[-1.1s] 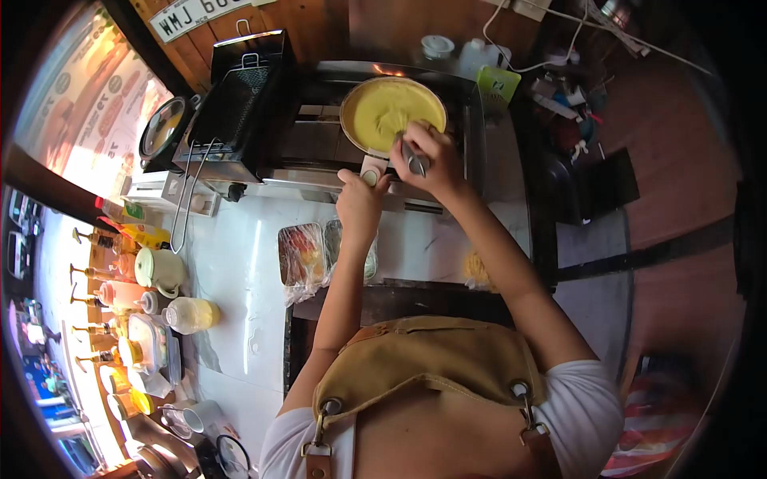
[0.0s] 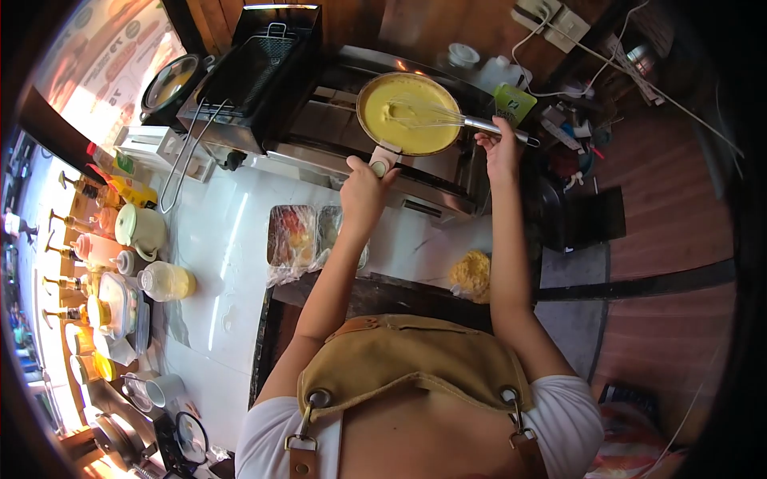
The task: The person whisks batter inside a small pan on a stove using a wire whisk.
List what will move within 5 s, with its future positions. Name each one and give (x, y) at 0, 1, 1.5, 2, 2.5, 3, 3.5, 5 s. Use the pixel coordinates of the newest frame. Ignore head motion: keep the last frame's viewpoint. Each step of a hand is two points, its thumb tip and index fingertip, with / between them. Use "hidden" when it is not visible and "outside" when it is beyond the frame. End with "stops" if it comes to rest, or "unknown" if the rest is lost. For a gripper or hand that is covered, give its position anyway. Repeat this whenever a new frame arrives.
wire whisk with steel handle: (458, 120) (472, 112) (457, 113) (425, 106) (460, 116) (461, 101) (452, 108) (467, 115)
right hand: (496, 116)/(496, 122) (504, 108)/(506, 113) (488, 98)/(492, 106) (432, 101)/(439, 100) (462, 106)/(473, 115) (466, 91)/(472, 99) (470, 96)/(468, 94) (475, 102)/(474, 103)

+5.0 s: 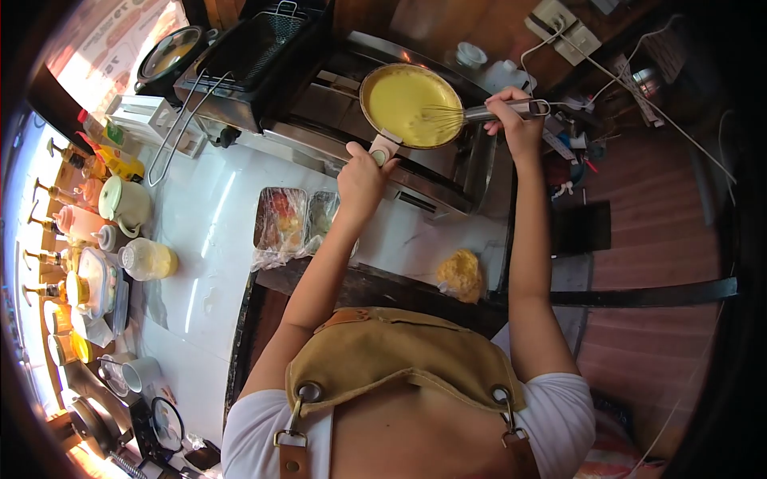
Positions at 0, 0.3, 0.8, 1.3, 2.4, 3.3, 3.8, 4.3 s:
wire whisk with steel handle: (475, 114) (473, 119) (476, 114) (426, 129) (418, 141) stops
right hand: (486, 101)/(485, 103) (493, 109)/(492, 108) (505, 111)/(504, 111) (426, 156)/(436, 137) (354, 199)/(361, 204) (352, 184)/(368, 188) (352, 186)/(364, 192) (347, 193)/(355, 195)

